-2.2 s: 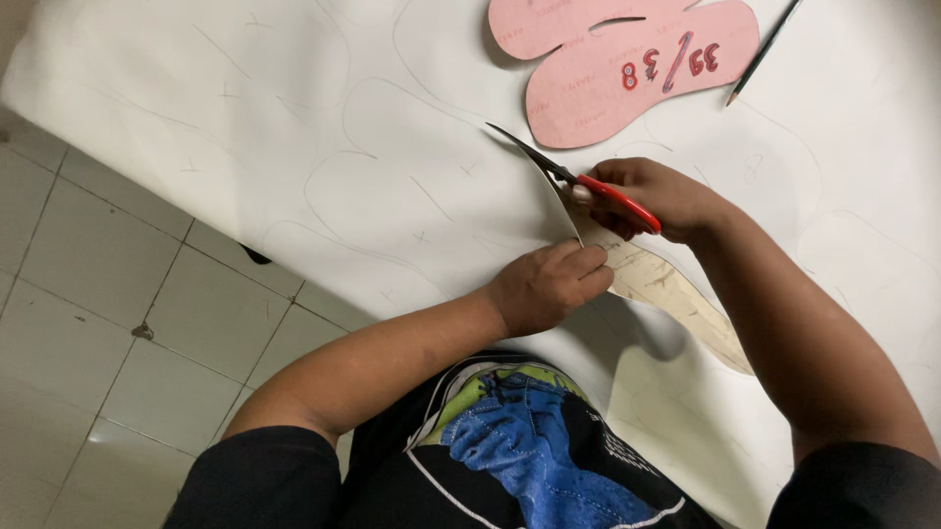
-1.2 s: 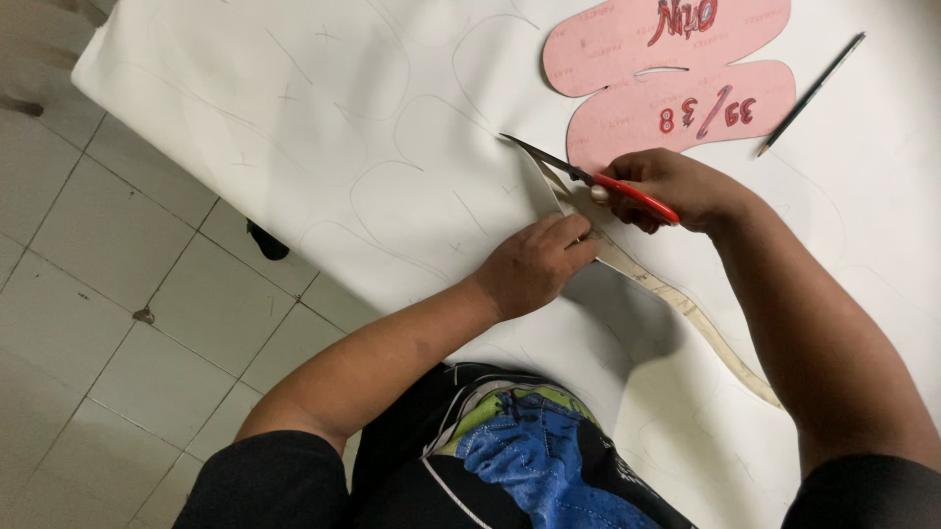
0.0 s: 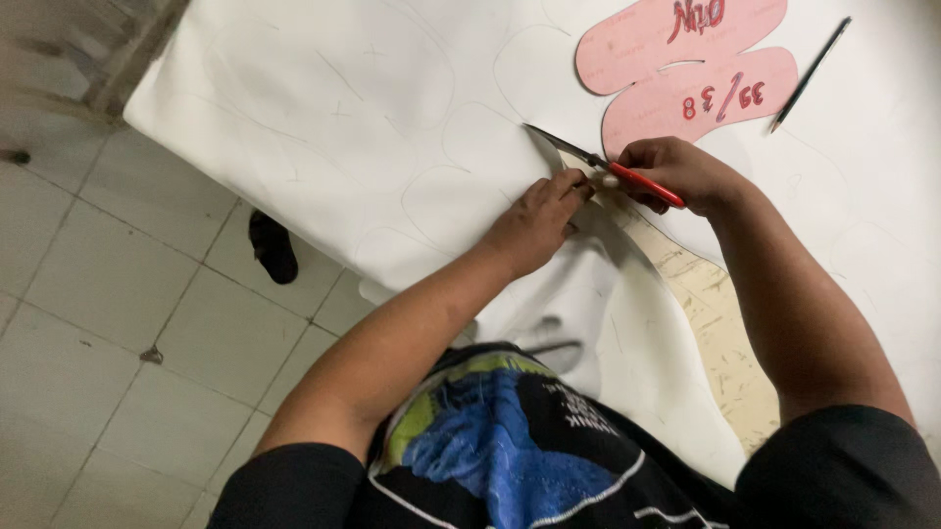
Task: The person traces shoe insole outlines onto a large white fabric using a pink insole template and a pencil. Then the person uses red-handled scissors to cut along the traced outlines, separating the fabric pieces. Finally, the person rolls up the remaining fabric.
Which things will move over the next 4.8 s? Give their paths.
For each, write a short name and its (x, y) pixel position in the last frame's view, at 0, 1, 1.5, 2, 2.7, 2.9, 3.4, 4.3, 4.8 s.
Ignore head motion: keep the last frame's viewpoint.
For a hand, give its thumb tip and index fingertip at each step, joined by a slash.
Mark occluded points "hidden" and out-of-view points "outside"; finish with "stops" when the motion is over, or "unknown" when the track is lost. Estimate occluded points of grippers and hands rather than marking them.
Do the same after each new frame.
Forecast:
red-handled scissors: (607, 166) (575, 157) (560, 136) (526, 121) (491, 82) (486, 71) (494, 60) (467, 34) (450, 10)
large white fabric piece with beige reverse side: (529, 301) (500, 228) (517, 263) (496, 257) (478, 270) (486, 267) (484, 264) (459, 216) (449, 210)
left hand: (568, 230)/(585, 189) (581, 242)/(596, 231) (528, 186)/(540, 174) (519, 182)/(525, 178) (513, 194)/(526, 177) (514, 194)/(526, 176) (504, 177)/(515, 162) (452, 111)/(459, 101) (452, 109)/(456, 97)
right hand: (607, 177)/(615, 186) (571, 164)/(576, 185) (555, 144)/(564, 165) (523, 133)/(533, 155) (487, 87)/(502, 121) (480, 77)/(497, 110) (490, 71)/(508, 102) (464, 35)/(483, 81) (447, 24)/(483, 53)

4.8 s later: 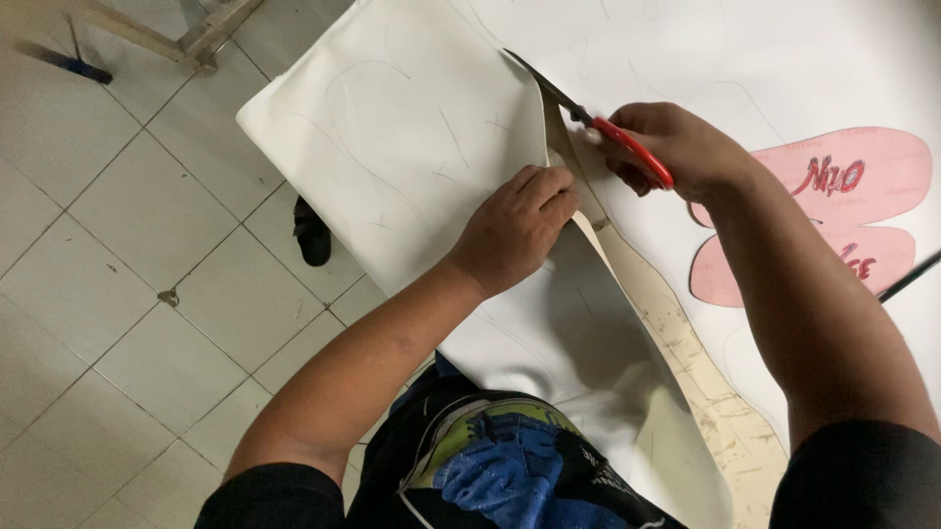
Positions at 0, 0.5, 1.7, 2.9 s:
red-handled scissors: (594, 122) (579, 106) (502, 45) (558, 60)
large white fabric piece with beige reverse side: (529, 306) (525, 303) (504, 321) (537, 319)
left hand: (562, 210)/(571, 201) (561, 217)/(567, 204) (555, 232)/(562, 219) (562, 228)/(579, 225)
right hand: (585, 130)/(606, 160) (567, 113)/(589, 144) (486, 45)/(513, 96) (579, 296)/(608, 228)

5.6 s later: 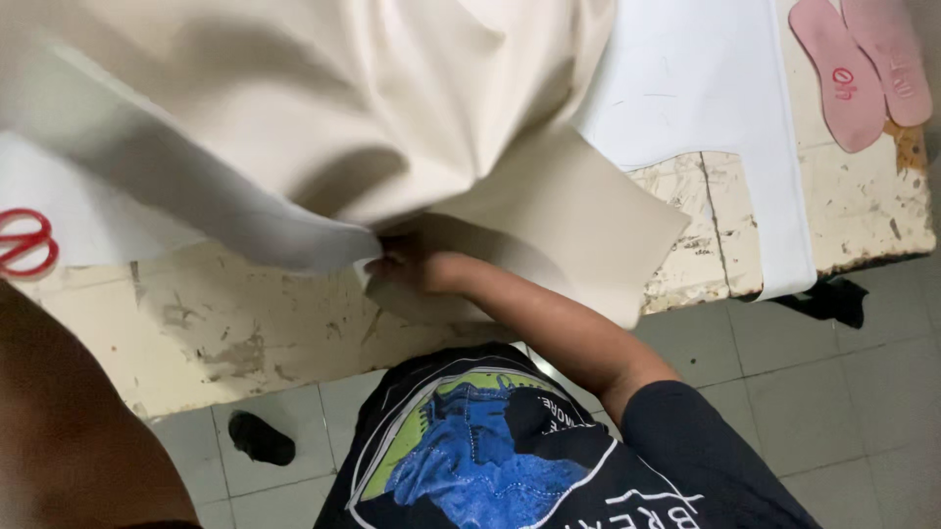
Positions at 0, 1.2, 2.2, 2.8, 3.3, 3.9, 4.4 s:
large white fabric piece with beige reverse side: (390, 125) (422, 148) (454, 201) (507, 219) (514, 226) (513, 223) (503, 220)
left hand: (65, 64)/(42, 35) (416, 309)/(391, 307) (445, 374)/(440, 348) (562, 432)/(535, 420) (545, 445)/(506, 441) (513, 450)/(517, 448) (514, 454)/(498, 459)
right hand: (358, 272)/(358, 248) outside (647, 290)/(638, 282) (656, 289)/(627, 283) (615, 253)/(605, 249) (632, 320)/(601, 314) (620, 309)/(604, 302)

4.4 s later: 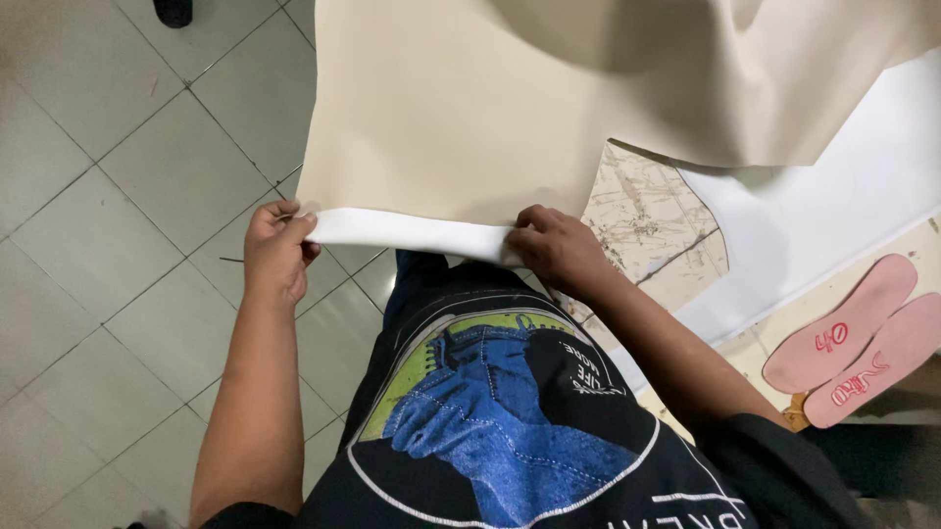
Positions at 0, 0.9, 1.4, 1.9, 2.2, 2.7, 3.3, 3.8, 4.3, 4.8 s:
large white fabric piece with beige reverse side: (551, 81) (581, 77) (571, 85) (585, 74) (596, 78) (623, 93) (665, 54) (674, 45) (693, 133) (685, 127)
left hand: (312, 218)/(298, 206) (404, 231)/(407, 165) (414, 222)/(401, 213) (414, 212)/(407, 205) (433, 225)/(430, 197) (471, 217)/(472, 195) (484, 213)/(499, 174) (467, 200)/(488, 170) (426, 201)/(442, 191) (461, 160)/(462, 146)
right hand: (511, 255)/(510, 237) (525, 232)/(525, 220) (519, 261)/(517, 228) (521, 244)/(526, 227) (533, 229)/(545, 207) (564, 223)/(577, 213) (915, 208)/(891, 229) outside outside (579, 281)/(586, 255)

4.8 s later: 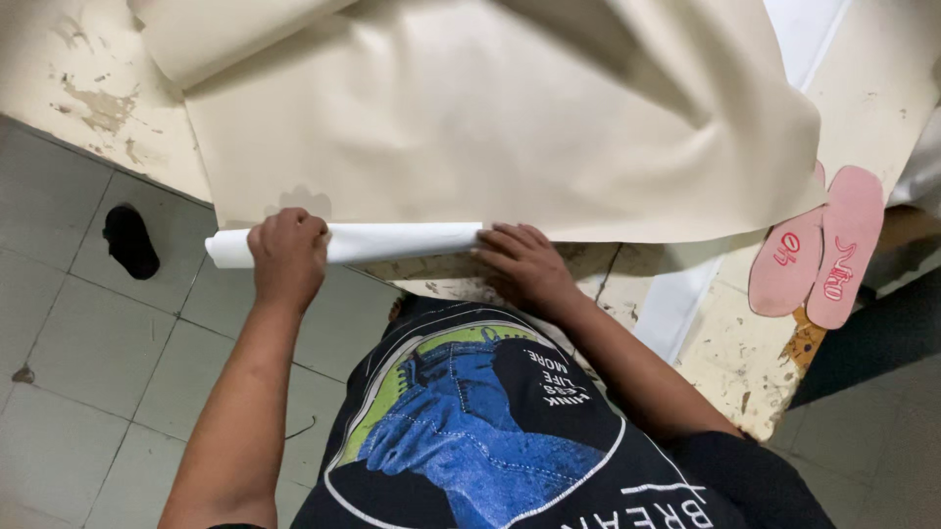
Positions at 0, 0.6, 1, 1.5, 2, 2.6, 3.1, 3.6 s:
large white fabric piece with beige reverse side: (485, 110) (473, 55) (475, 70) (455, 117) (459, 122) (458, 66) (440, 56) (435, 34)
left hand: (329, 237)/(323, 225) (357, 205)/(340, 199) (338, 221)/(348, 211) (356, 302)/(344, 290) (348, 282)/(341, 268) (350, 231)/(339, 206) (347, 246)/(333, 231) (321, 242)/(327, 215)
right hand: (488, 279)/(477, 253) (478, 226)/(466, 194) (534, 234)/(525, 195) (665, 253)/(655, 221) (662, 216)/(666, 185) (581, 205)/(574, 173) (561, 170)/(553, 133) (542, 174)/(530, 141)

